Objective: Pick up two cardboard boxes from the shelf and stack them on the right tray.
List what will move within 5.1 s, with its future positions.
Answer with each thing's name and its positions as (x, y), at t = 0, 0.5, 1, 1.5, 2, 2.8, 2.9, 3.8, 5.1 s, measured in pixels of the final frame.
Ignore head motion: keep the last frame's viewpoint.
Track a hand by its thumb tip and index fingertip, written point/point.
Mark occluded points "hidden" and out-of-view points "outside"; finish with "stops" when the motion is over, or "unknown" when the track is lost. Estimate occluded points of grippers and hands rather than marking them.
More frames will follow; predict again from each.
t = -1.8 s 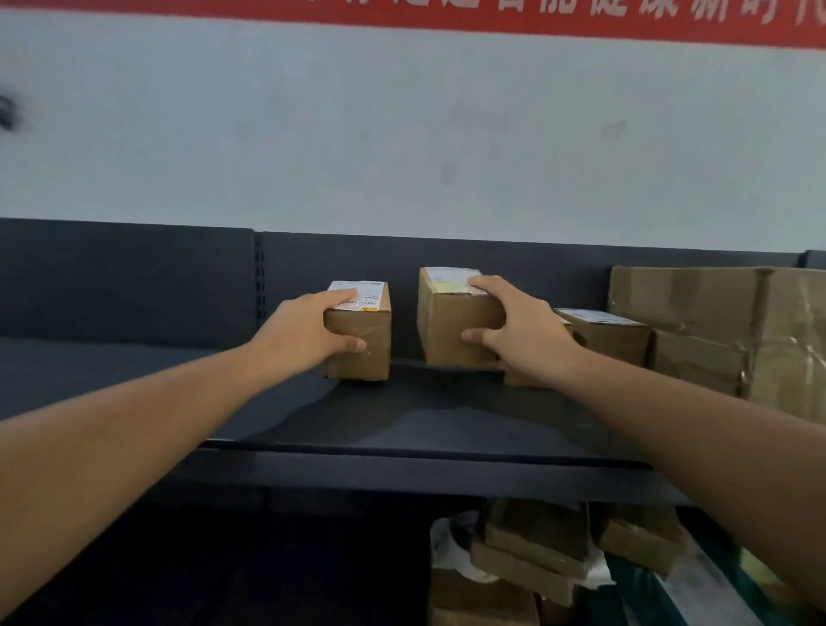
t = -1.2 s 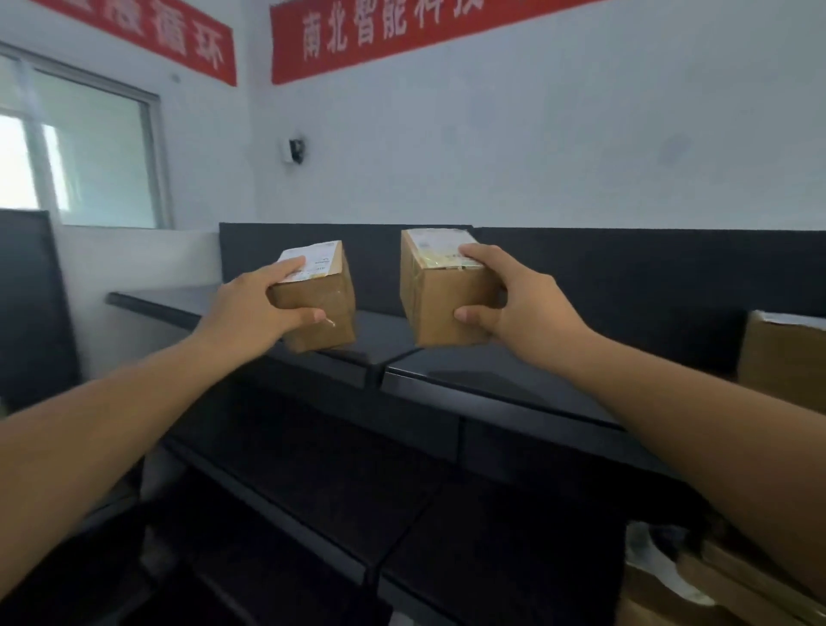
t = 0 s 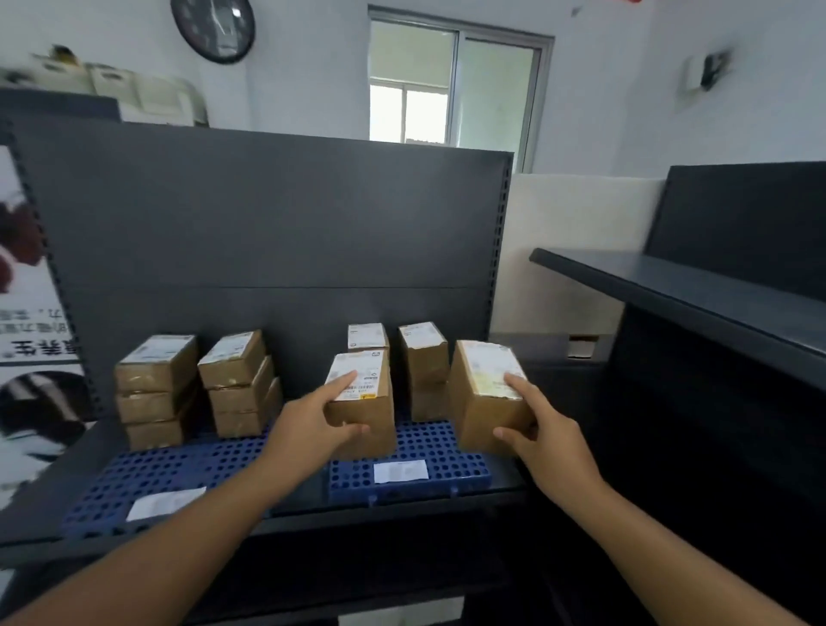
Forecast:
small cardboard box with white and yellow label: (361, 403) (374, 435) stops
small cardboard box with yellow-stained label: (489, 395) (453, 422) (446, 423) (445, 421) (447, 435) stops
left hand: (368, 427)/(356, 368) (391, 457)/(380, 408) (389, 458)/(382, 407) (395, 455)/(380, 401) (453, 428)/(450, 380) outside unknown
right hand: (498, 433)/(508, 374) (460, 455)/(457, 409) (447, 453)/(452, 409) (446, 452)/(458, 400) (499, 449)/(520, 400) unknown

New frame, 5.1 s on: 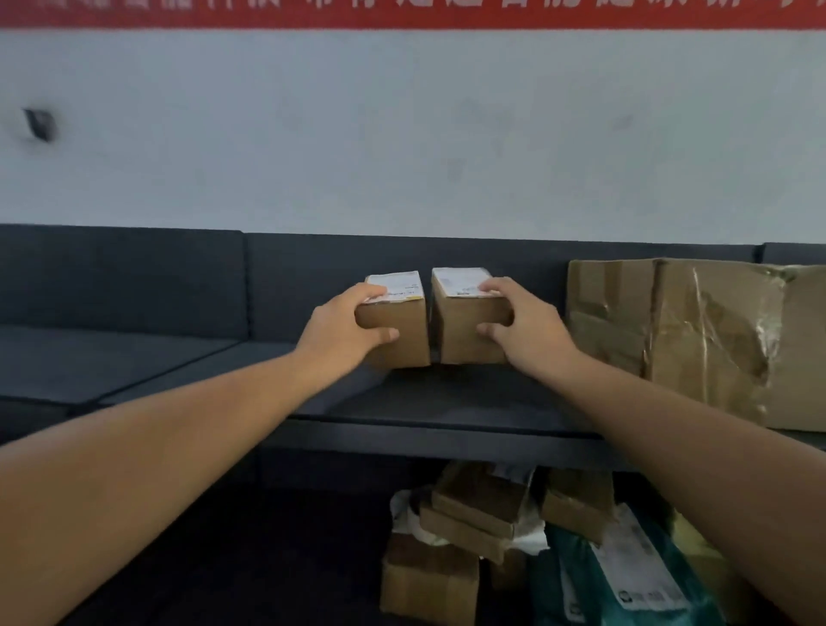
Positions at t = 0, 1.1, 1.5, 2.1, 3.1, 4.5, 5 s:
small cardboard box with white and yellow label: (395, 319) hidden hidden outside outside stops
small cardboard box with white label: (469, 315) outside outside outside outside stops
right hand: (482, 322)/(482, 283) outside outside outside outside outside unknown

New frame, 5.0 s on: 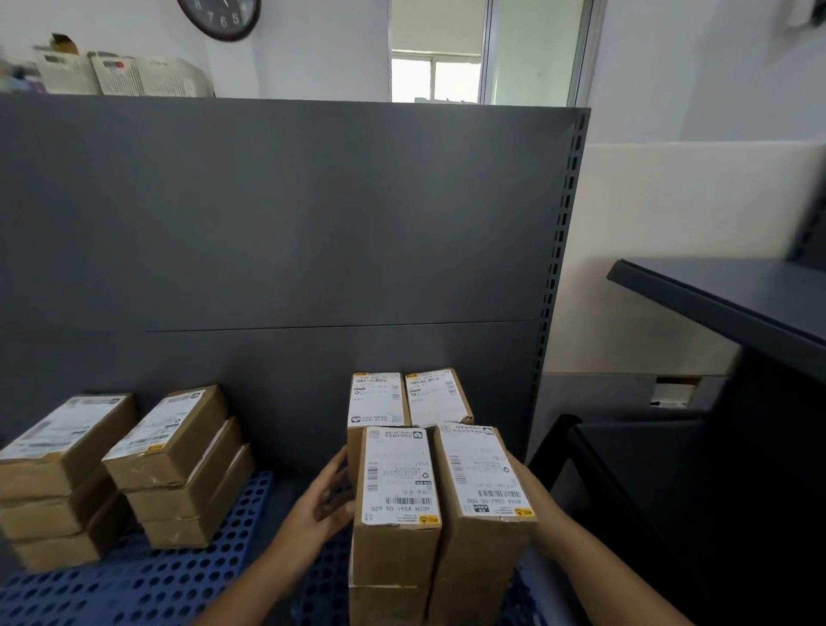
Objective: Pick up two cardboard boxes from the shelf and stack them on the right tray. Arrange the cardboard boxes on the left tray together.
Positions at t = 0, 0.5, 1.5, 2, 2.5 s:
small taped cardboard box: (354, 483) (353, 486) hidden hidden (274, 487)
left hand: (364, 503)/(347, 445) (365, 502)/(352, 452) (229, 528)/(210, 438) outside outside

